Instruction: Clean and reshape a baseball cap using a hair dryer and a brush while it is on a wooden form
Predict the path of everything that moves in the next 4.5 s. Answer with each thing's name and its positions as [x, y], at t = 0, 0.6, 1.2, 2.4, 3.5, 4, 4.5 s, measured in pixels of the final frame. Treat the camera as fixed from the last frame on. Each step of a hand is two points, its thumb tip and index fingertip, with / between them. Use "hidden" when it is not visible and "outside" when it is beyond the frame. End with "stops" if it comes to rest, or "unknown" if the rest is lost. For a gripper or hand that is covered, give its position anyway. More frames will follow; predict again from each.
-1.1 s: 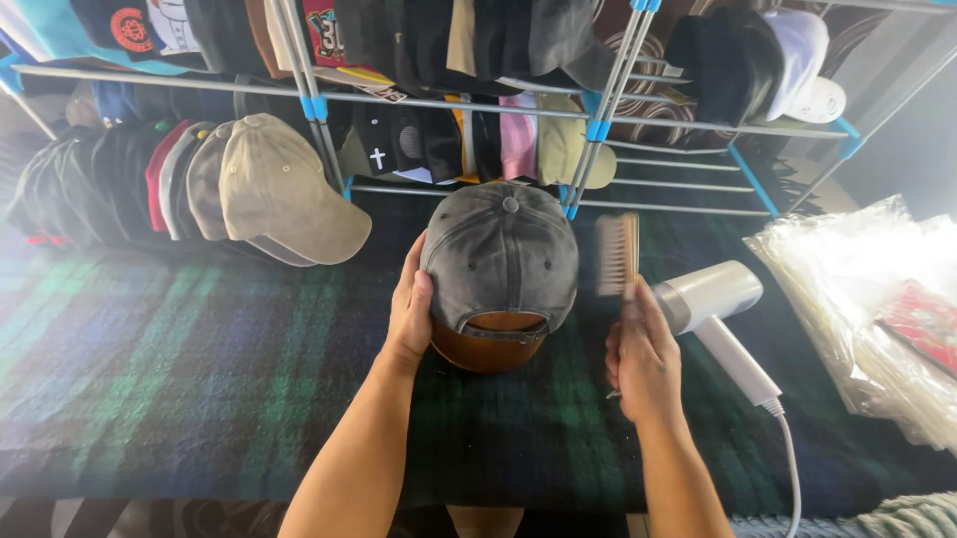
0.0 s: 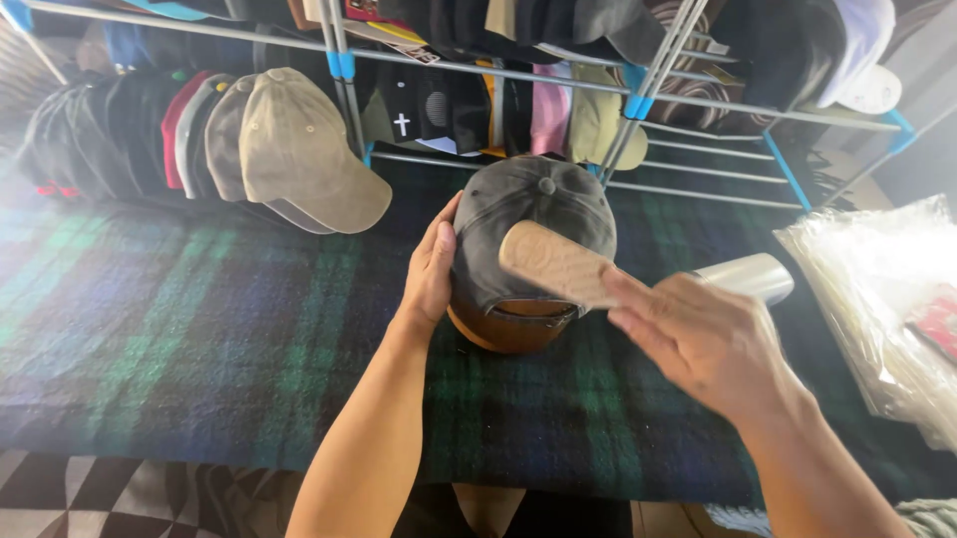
wooden bristle brush: [556, 265] [585, 223] [646, 220] [635, 285] [485, 287] [553, 169] [451, 233]
left hand: [446, 225]/[460, 197] [445, 223]/[461, 197] [449, 226]/[466, 195] [445, 223]/[462, 191] [554, 356]/[538, 297] [522, 224]/[515, 222] [450, 300]/[420, 256]
right hand: [621, 320]/[618, 276] [636, 286]/[634, 244] [690, 243]/[678, 224] [625, 356]/[643, 316] [534, 363]/[539, 323] [627, 241]/[626, 224] [624, 249]/[623, 212]

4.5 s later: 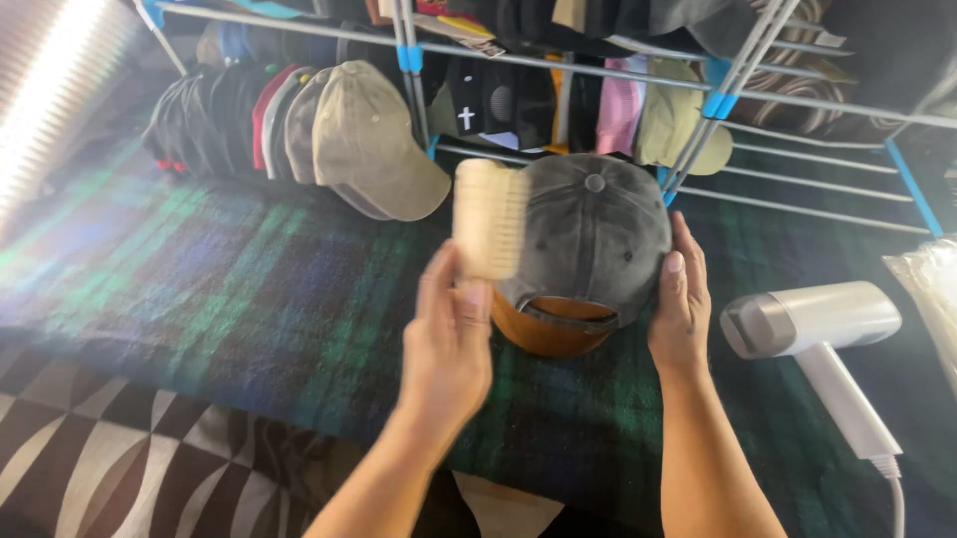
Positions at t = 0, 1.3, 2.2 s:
wooden bristle brush: [484, 224] [470, 279] [525, 154]
left hand: [475, 291]/[453, 245] [467, 314]/[469, 296] [488, 169]/[489, 199]

